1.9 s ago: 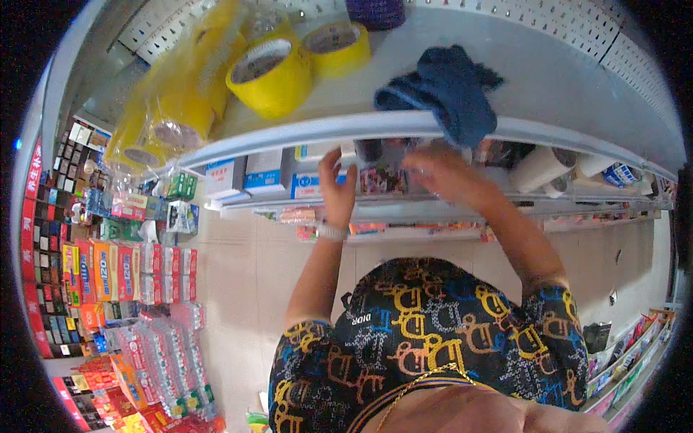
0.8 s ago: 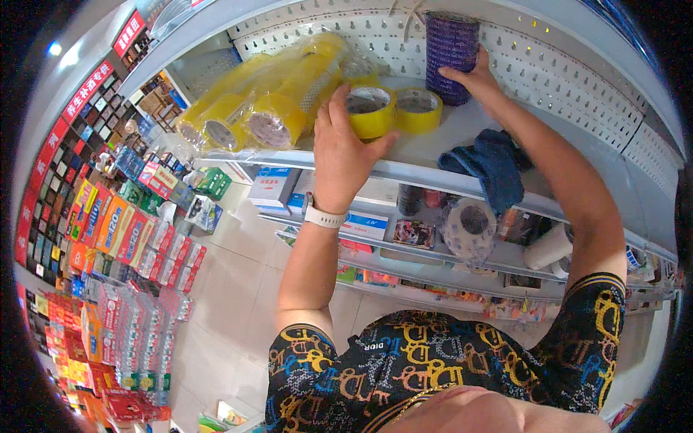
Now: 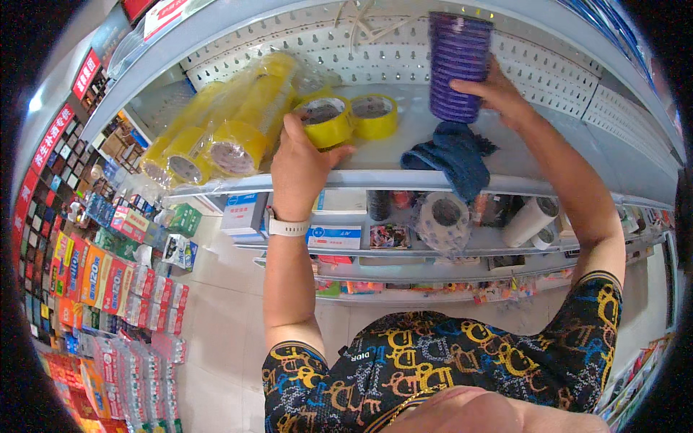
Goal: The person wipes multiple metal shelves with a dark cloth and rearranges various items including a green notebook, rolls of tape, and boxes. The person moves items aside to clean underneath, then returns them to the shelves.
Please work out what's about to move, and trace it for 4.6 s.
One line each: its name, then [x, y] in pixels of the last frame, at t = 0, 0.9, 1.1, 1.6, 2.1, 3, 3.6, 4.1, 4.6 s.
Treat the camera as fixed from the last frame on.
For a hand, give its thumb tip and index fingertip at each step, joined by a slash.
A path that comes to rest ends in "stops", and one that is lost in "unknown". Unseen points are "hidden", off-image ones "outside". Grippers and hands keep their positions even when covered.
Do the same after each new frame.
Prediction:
stack of purple tape rolls: [459, 67] [592, 222] [528, 273] [373, 217] [340, 195] stops
wide yellow tape roll: [325, 120] [323, 215] [326, 237] [327, 226] [326, 226] [316, 230] stops
yellow tape roll: [374, 116] [374, 116] [374, 116] [374, 116] [374, 116] [374, 116] [374, 116] [379, 238] [384, 227]
left hand: [348, 148]/[307, 122] [347, 247]/[296, 212] [345, 260]/[308, 235] [338, 241]/[316, 224] [332, 241]/[310, 226] [324, 236]/[314, 219] [355, 135]/[358, 127] [374, 262]/[378, 252] [380, 249]/[376, 230]
right hand: [453, 85]/[468, 57] [593, 256]/[590, 212] [527, 329]/[513, 283] [363, 251]/[391, 204] [330, 202]/[352, 174] [334, 210]/[354, 183] [389, 290]/[384, 284] [405, 303]/[403, 297] [397, 286]/[394, 281]

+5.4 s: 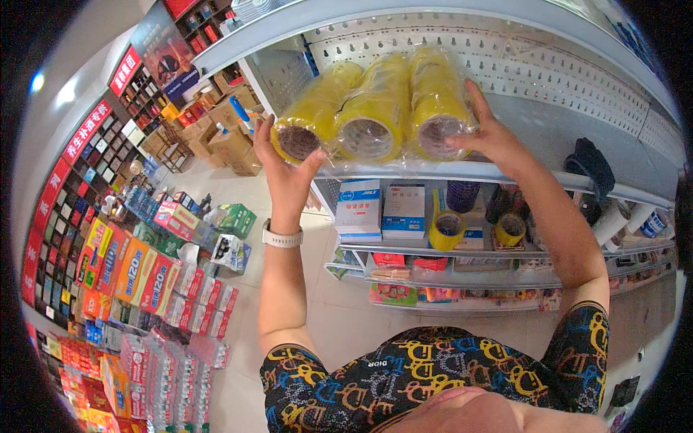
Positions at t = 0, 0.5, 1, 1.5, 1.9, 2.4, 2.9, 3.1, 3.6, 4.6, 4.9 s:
loose plastic sleeve of yellow tape rolls: [439, 106] [441, 104] [452, 98] [440, 102] [463, 107] [505, 117] [490, 113] [481, 114] [493, 116] [434, 292] [407, 295]
left hand: [327, 151]/[272, 119] [342, 200]/[318, 179] [462, 163]/[469, 140] [456, 156]/[465, 140] [456, 159]/[461, 127] [482, 172]/[514, 147] [500, 163]/[506, 129] [493, 161]/[498, 132] [486, 164]/[490, 155] [404, 376]/[413, 352] [388, 366]/[384, 342]
right hand: [449, 141]/[467, 84] [450, 133]/[468, 80] [483, 95]/[478, 68] [486, 107]/[481, 91] [530, 116]/[527, 98] [556, 104]/[558, 91] [543, 71]/[545, 71] [522, 68]/[529, 73] [550, 73]/[546, 78] [550, 261]/[529, 234] [493, 248]/[477, 229]

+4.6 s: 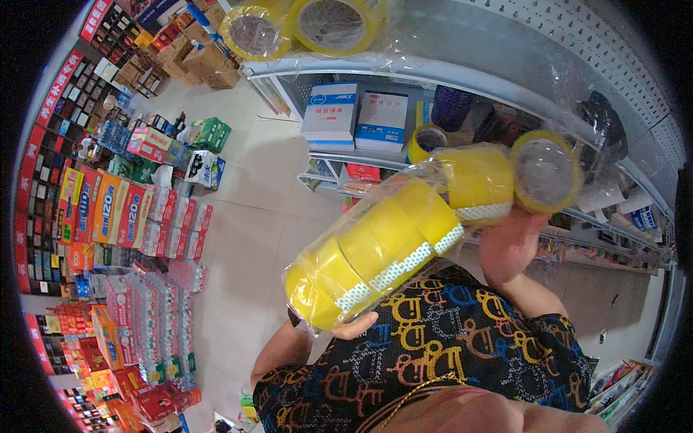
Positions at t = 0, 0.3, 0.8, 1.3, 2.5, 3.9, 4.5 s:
loose plastic sleeve of yellow tape rolls: [406, 222] [375, 221] [380, 140] [400, 115] [394, 120] stops
left hand: [368, 315]/[378, 288] [351, 299]/[348, 271] [390, 196]/[395, 185] [414, 153]/[424, 136] [392, 169]/[365, 143] [379, 158]/[365, 152] [376, 156]/[365, 151]
right hand: [547, 215]/[527, 176] [482, 180]/[466, 154] [438, 72]/[433, 64] [408, 71]/[416, 61] [420, 128]/[418, 118] [452, 143]/[445, 124] [420, 179]/[413, 173]

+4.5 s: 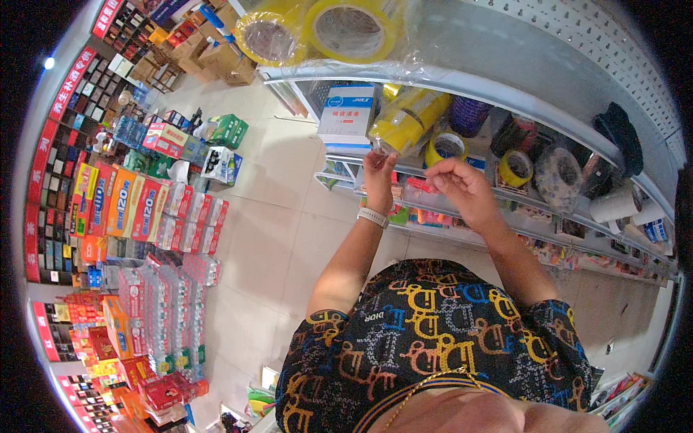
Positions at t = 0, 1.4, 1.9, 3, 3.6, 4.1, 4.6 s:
pair of wrapped yellow tape stacks: [319, 29] [334, 7] [345, 9] [355, 304] [380, 284] [379, 273] [380, 271]
left hand: [393, 157]/[383, 152] outside outside [301, 331]/[301, 309] [362, 278]/[369, 274] [360, 273]/[364, 273] [361, 284]/[362, 289]
right hand: [435, 181]/[429, 175] outside outside [380, 263]/[365, 272] [397, 266]/[391, 277] [393, 262]/[390, 269] [406, 256]/[409, 267]

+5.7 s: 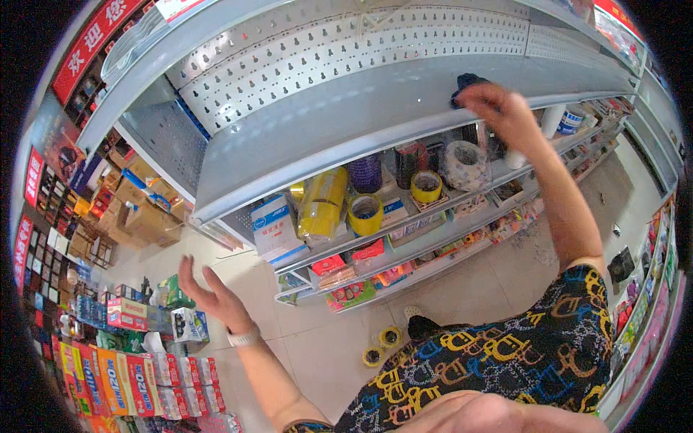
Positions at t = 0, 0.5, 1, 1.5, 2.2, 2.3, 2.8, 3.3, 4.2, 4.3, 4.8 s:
dark blue cloth: [469, 89] [462, 84] [438, 90] [438, 90] [438, 90] [438, 90] [450, 80] [481, 61] [244, 121] [219, 136] [291, 97]
left hand: [206, 271]/[192, 261] [206, 214]/[200, 208] [209, 212]/[206, 209] [215, 210]/[211, 208] [210, 211]/[208, 206] [209, 211]/[206, 208] [208, 214]/[206, 209] [207, 215]/[206, 212] [216, 209]/[209, 208] [220, 202]/[214, 202] [219, 203]/[211, 203]
right hand: [470, 105]/[464, 98] [454, 66]/[448, 62] [358, 9]/[352, 10] outside [390, 1]/[386, 5] [390, 6]/[387, 9] [448, 80]/[444, 64] [482, 56]/[480, 47] [246, 124]/[240, 120] [219, 135]/[213, 131] [297, 98]/[290, 97]

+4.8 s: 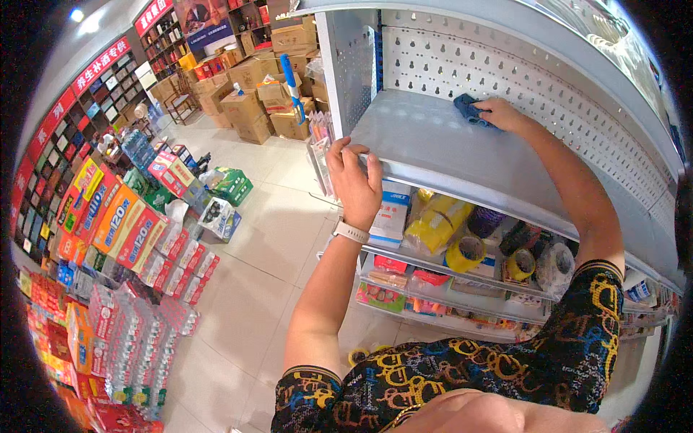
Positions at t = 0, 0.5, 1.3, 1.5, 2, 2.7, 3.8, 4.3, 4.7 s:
dark blue cloth: [471, 108] [371, 103] [558, 195] [619, 230] [513, 188] [611, 219] [353, 115] [400, 144] [558, 190]
left hand: [372, 157]/[364, 151] [369, 157]/[332, 134] [351, 162]/[325, 138] [354, 159]/[325, 136] [353, 161]/[322, 137] [338, 161]/[315, 140] [381, 170]/[321, 137] [385, 167]/[334, 134] [380, 177]/[336, 134]
right hand: [478, 114]/[471, 108] [376, 114]/[366, 104] [575, 217]/[566, 211] [627, 248]/[623, 239] [527, 207]/[514, 192] [613, 230]/[609, 218] [366, 117]/[346, 113] [414, 164]/[398, 147] [565, 201]/[555, 185]

